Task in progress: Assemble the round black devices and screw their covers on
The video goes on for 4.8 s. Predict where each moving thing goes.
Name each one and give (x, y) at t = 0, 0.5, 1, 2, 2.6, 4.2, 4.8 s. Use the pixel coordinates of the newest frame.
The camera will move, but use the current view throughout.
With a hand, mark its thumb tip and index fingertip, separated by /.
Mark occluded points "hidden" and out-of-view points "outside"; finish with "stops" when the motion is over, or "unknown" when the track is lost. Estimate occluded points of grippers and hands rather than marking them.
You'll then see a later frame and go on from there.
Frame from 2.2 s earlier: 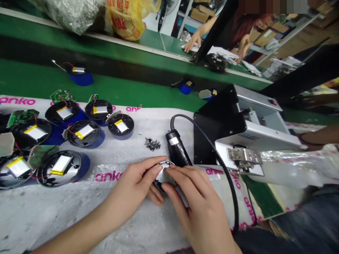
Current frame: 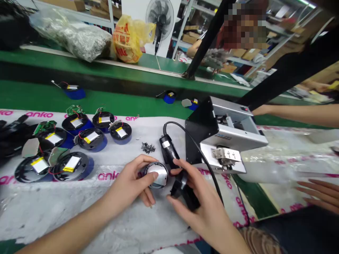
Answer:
round blue and black device housing: (155, 174) (155, 176) (153, 177) (141, 175) (144, 174) (151, 178) (152, 179)
round black cover: (180, 185) (183, 184) (171, 186) (152, 179) (153, 176) (156, 179) (158, 179)
left hand: (163, 170)/(158, 164) (162, 173)/(155, 167) (160, 175)/(151, 170) (147, 173)/(150, 168) (147, 174)/(153, 168) (164, 174)/(158, 166) (164, 176)/(164, 168)
right hand: (173, 194)/(178, 161) (180, 199)/(176, 190) (169, 197)/(171, 168) (153, 191)/(147, 165) (151, 188)/(149, 164) unknown

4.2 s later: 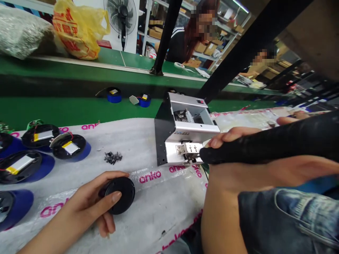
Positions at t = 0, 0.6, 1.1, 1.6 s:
left hand: (125, 188)/(126, 177) (124, 191)/(129, 179) (123, 191)/(125, 185) (125, 192)/(129, 178)

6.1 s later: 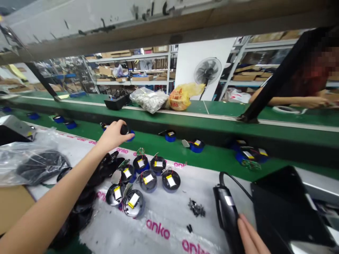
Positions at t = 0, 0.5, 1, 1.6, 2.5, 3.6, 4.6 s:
round blue and black device housing: (126, 132) (125, 143) stops
round black cover: (123, 128) (124, 139) stops
black electric screwdriver: hidden hidden (234, 222) (229, 233) stops
round blue and black device housing: (170, 135) (169, 134) outside outside outside outside outside
left hand: (135, 135)/(129, 131) (175, 134)/(175, 129) outside/(213, 249) (187, 206)/(194, 210) (204, 251)/(199, 236) (197, 244)/(197, 239) (196, 246)/(195, 248)

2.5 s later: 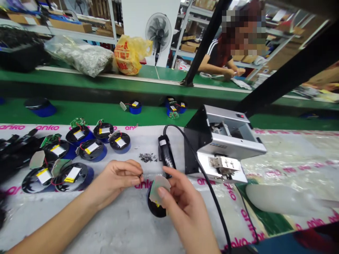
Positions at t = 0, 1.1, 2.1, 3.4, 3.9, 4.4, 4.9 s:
round blue and black device housing: (158, 202) (154, 199) (155, 191) stops
left hand: (143, 181)/(140, 172) (138, 178)/(140, 176) (139, 180)/(139, 183) (160, 220)/(162, 167) (159, 204)/(163, 175) (164, 188)/(163, 180) (156, 191)/(163, 175)
right hand: (161, 186)/(161, 169) (148, 185)/(143, 183) (148, 198)/(136, 190) (167, 203)/(157, 185) (166, 209)/(168, 188) (164, 204)/(162, 187) (164, 203)/(153, 192)

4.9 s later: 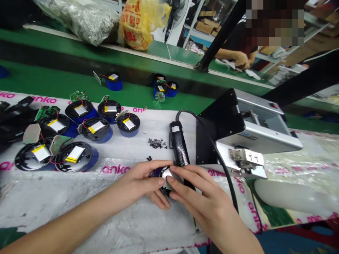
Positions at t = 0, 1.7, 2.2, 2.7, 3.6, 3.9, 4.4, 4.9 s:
round blue and black device housing: (165, 180) (144, 193) (150, 188) (154, 185) (160, 179) (160, 179) (160, 178) (149, 176)
round black cover: hidden hidden outside (156, 237) (224, 213) (188, 184) (182, 185) (159, 181)
right hand: (178, 192)/(168, 180) (120, 196)/(120, 187) outside (166, 244)/(136, 240) (218, 237)/(215, 190) (178, 202)/(182, 171) (171, 202)/(171, 168) (158, 199)/(151, 164)

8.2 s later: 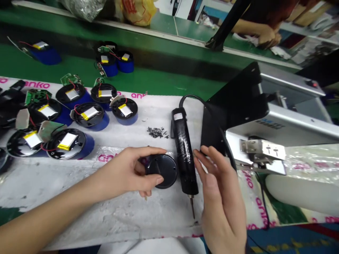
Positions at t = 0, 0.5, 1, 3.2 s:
black electric screwdriver: (184, 152) (273, 164) hidden hidden
round blue and black device housing: (157, 170) (154, 170) (155, 168) (169, 175)
round black cover: (163, 171) (160, 171) (160, 170) (178, 175)
left hand: (164, 180)/(166, 154) (164, 176)/(160, 153) (168, 173)/(164, 152) (177, 197)/(182, 163)

